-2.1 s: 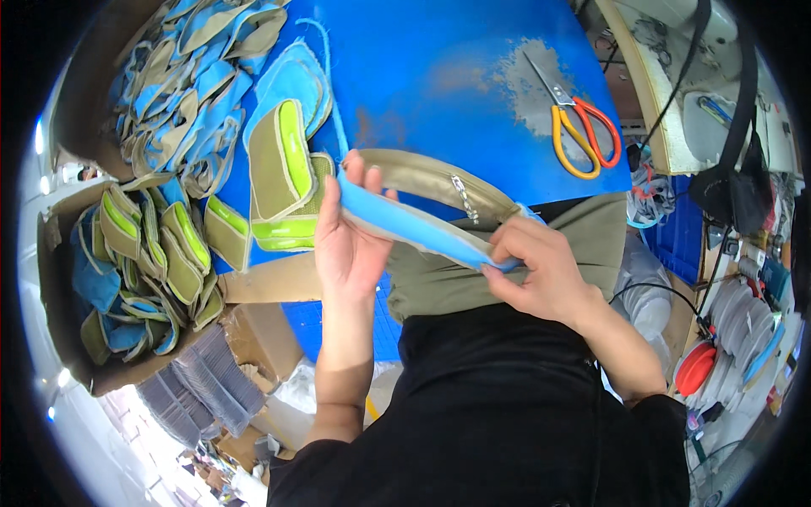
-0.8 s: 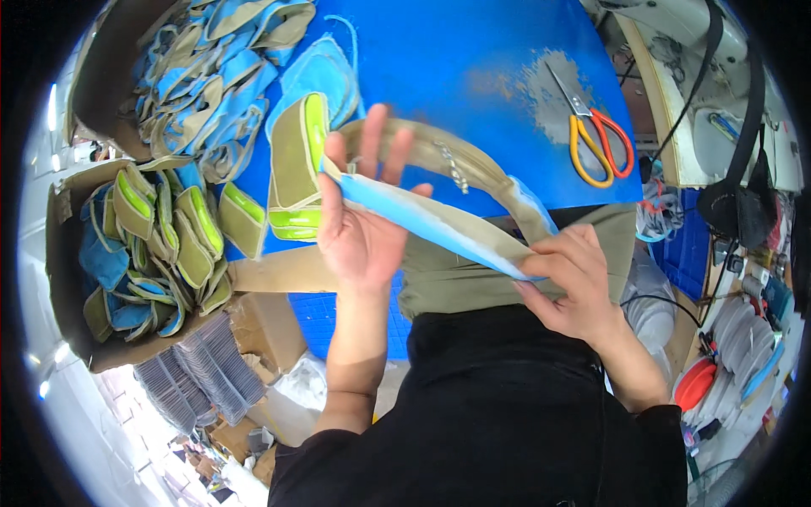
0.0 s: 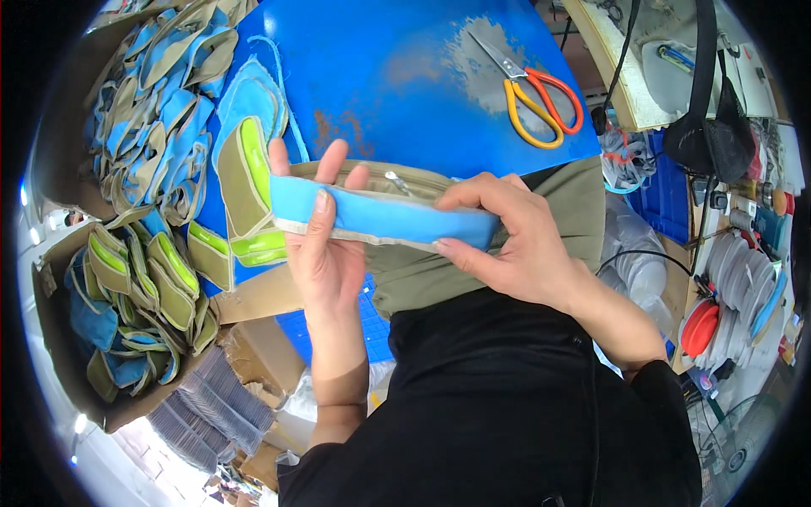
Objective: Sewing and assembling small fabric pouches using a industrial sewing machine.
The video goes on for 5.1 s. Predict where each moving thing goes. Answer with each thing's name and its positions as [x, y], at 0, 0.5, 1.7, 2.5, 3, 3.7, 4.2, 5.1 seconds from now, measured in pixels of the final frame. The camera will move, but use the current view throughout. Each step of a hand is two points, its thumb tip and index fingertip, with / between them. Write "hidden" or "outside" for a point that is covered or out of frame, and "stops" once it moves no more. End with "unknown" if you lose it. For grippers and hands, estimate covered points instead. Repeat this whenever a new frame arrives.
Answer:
blue and khaki zippered fabric loop: [383, 208] [375, 216] [357, 217] [407, 197] [347, 285] [387, 215] [395, 220] [371, 246]
olive pouch panel with lime trim and blue lining: [243, 175] [243, 175] [243, 175] [245, 171] [358, 244] [351, 103] [359, 133] [362, 189]
left hand: [327, 196]/[283, 151] [316, 212]/[269, 158] [346, 204]/[330, 160] [231, 188]/[226, 185] [339, 242]/[349, 218] [332, 148]/[381, 148] [362, 173]/[403, 162] [336, 210]/[316, 214]
right hand: [448, 242]/[451, 213] [444, 234]/[466, 227] [428, 224]/[428, 219] [471, 249]/[448, 242] [415, 283]/[401, 269] [432, 202]/[425, 186] [438, 213]/[428, 198] [424, 232]/[427, 220]

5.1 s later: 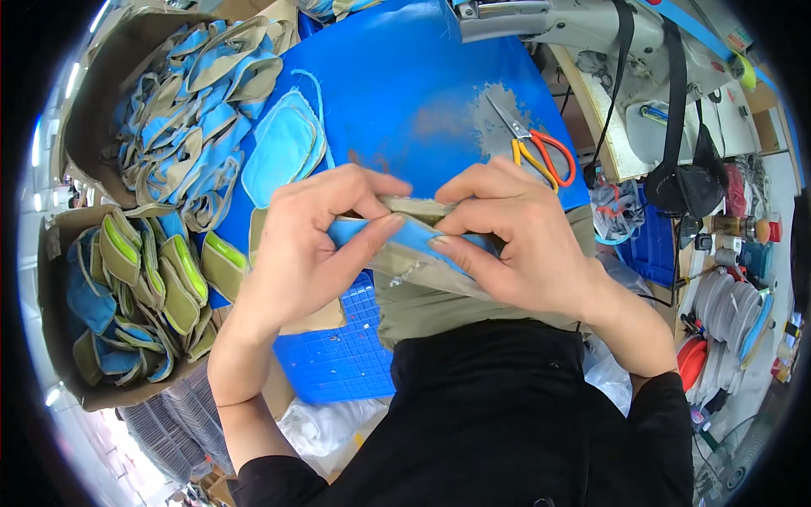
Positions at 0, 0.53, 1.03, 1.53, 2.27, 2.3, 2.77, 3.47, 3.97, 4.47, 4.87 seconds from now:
blue and khaki zippered fabric loop: [416, 251] [408, 252] [413, 282] [435, 284] [421, 78] [421, 80] [420, 80] [425, 66] [414, 55] [422, 59] [456, 88]
olive pouch panel with lime trim and blue lining: [416, 207] [412, 220] [417, 252] [449, 235] [519, 117] [517, 121] [513, 122] [481, 109] [477, 95] [483, 61] [479, 58]
left hand: [392, 221]/[378, 220] [381, 237]/[363, 242] [380, 262]/[355, 278] [406, 224]/[374, 226] outside outside outside outside outside [430, 188]/[426, 166] [421, 199]/[433, 154]
right hand: [455, 245]/[458, 236] [455, 246]/[488, 242] [465, 269]/[511, 270] [492, 261]/[495, 253] [480, 45]/[465, 53] [481, 44]/[465, 52] [477, 44]/[461, 47] [478, 17]/[462, 27] [474, 17]/[457, 28] [506, 63]/[490, 62] [516, 208]/[500, 219]

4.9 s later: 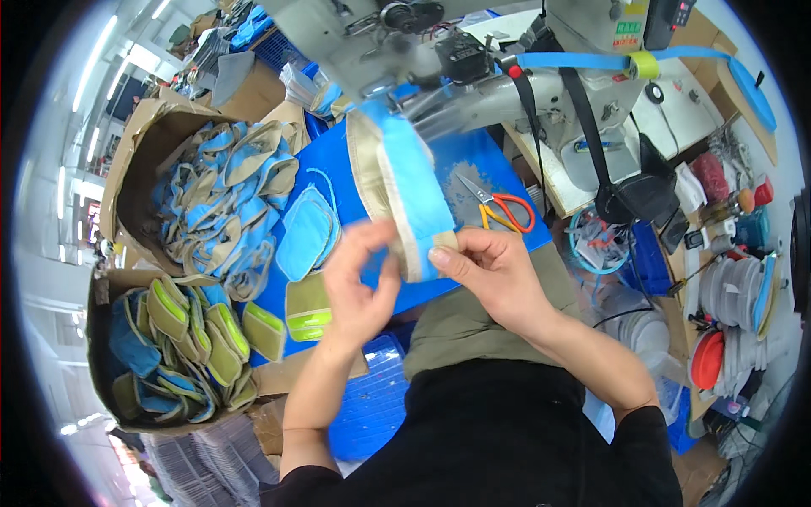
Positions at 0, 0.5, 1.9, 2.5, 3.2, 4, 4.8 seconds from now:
blue and khaki zippered fabric loop: [400, 193] [394, 192] [394, 164] [397, 159] [393, 155] [394, 160] [384, 172]
olive pouch panel with lime trim and blue lining: [419, 165] [416, 163] hidden [412, 146] [410, 143] hidden [410, 152]
left hand: [396, 261]/[396, 233] [386, 149]/[386, 134] [402, 156]/[408, 136] [410, 160]/[406, 141] [404, 156]/[398, 134] [399, 170]/[414, 153] [380, 143]/[376, 129]
right hand: [438, 255]/[435, 263] [411, 253]/[430, 262] [414, 163]/[416, 151] [409, 158]/[420, 143] [410, 152]/[422, 135] [414, 166]/[419, 149] [418, 174]/[413, 160]

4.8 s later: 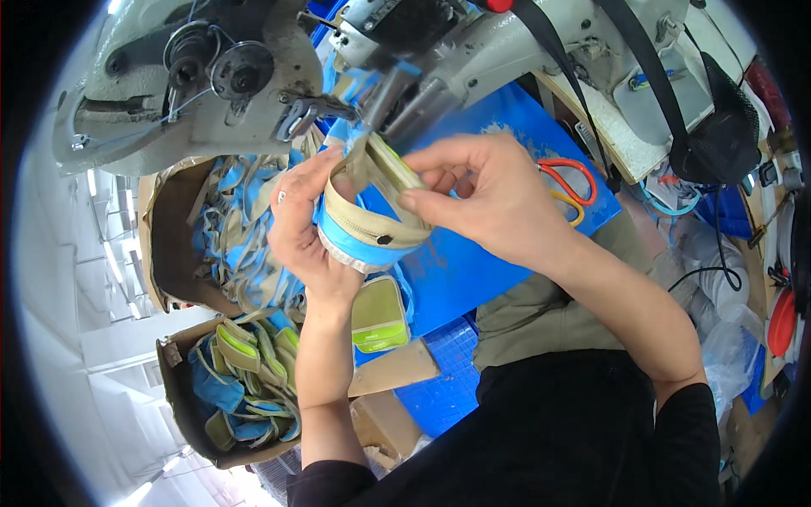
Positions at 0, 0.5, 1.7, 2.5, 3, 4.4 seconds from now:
blue and khaki zippered fabric loop: [367, 213] [390, 223] [385, 208] [336, 195] [338, 202] [373, 177]
olive pouch panel with lime trim and blue lining: [395, 170] [409, 186] [417, 186] [393, 170] [391, 178] hidden
left hand: [347, 178]/[337, 159] [395, 206]/[385, 178] [413, 224]/[392, 169] [331, 170]/[331, 158] [341, 181]/[330, 170] [348, 173]/[365, 158]
right hand: [414, 199]/[405, 177] [416, 206]/[412, 189] [416, 200]/[407, 179] [387, 173]/[386, 156] [388, 174]/[390, 165] [394, 162]/[394, 149]

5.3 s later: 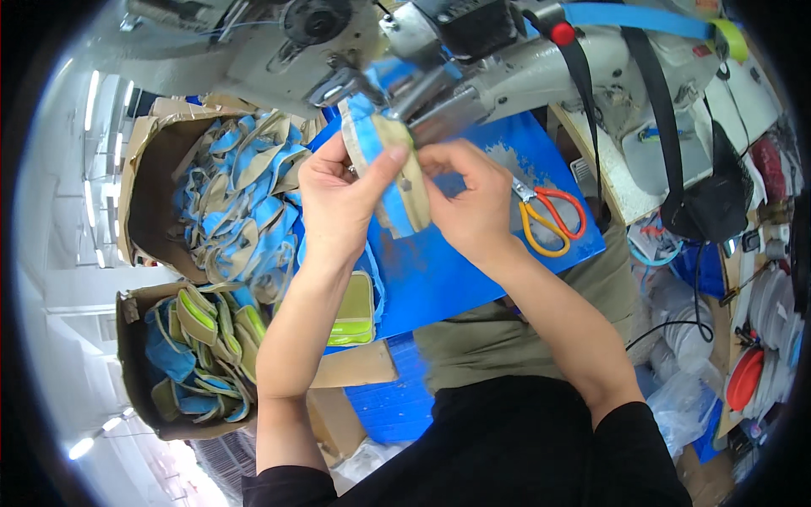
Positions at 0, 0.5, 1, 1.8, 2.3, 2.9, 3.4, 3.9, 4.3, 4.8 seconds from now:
blue and khaki zippered fabric loop: [388, 167] [397, 174] [403, 181] [413, 188] [401, 192] [403, 193] [397, 177] [391, 172] [393, 169] [385, 155]
olive pouch panel with lime trim and blue lining: [413, 142] [432, 183] [451, 226] [471, 222] [458, 207] [465, 214] [457, 194] [441, 172] [448, 178] [428, 147]
left hand: [401, 150]/[393, 131] [413, 146]/[396, 128] [417, 143]/[394, 119] [430, 133]/[397, 113] [411, 151]/[394, 129] [414, 159]/[412, 145] [414, 133]/[406, 125] [407, 153]/[408, 142] [419, 156]/[419, 147] [406, 143]/[411, 137]
right hand: [415, 174]/[423, 159] [431, 175]/[433, 163] [431, 168]/[432, 153] [441, 164]/[433, 149] [452, 203]/[444, 173] [465, 242]/[458, 213] [455, 225]/[449, 198] [439, 194]/[434, 174] [441, 196]/[439, 175] [422, 165]/[421, 145]

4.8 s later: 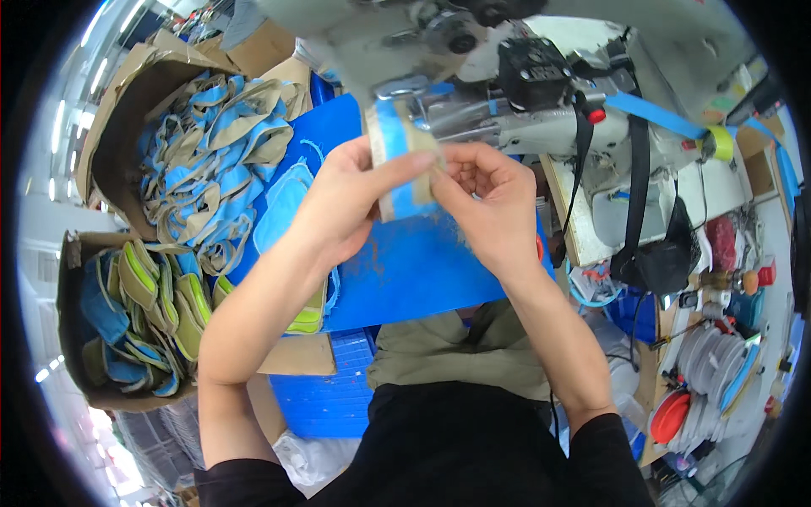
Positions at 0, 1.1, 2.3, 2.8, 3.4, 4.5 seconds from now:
blue and khaki zippered fabric loop: [400, 158] [404, 164] [398, 156] [402, 165] [400, 163] [389, 184]
olive pouch panel with lime trim and blue lining: [440, 162] hidden hidden [430, 211] [429, 207] [422, 183]
left hand: [428, 155]/[427, 148] [430, 170]/[427, 153] [410, 152]/[411, 134] [416, 153]/[416, 140] [401, 145]/[407, 136] [372, 138]/[398, 136]
right hand: [431, 177]/[432, 158] [436, 193]/[442, 178] [423, 185]/[428, 168] [425, 181]/[428, 164] [426, 180]/[428, 162] [427, 203]/[425, 178]

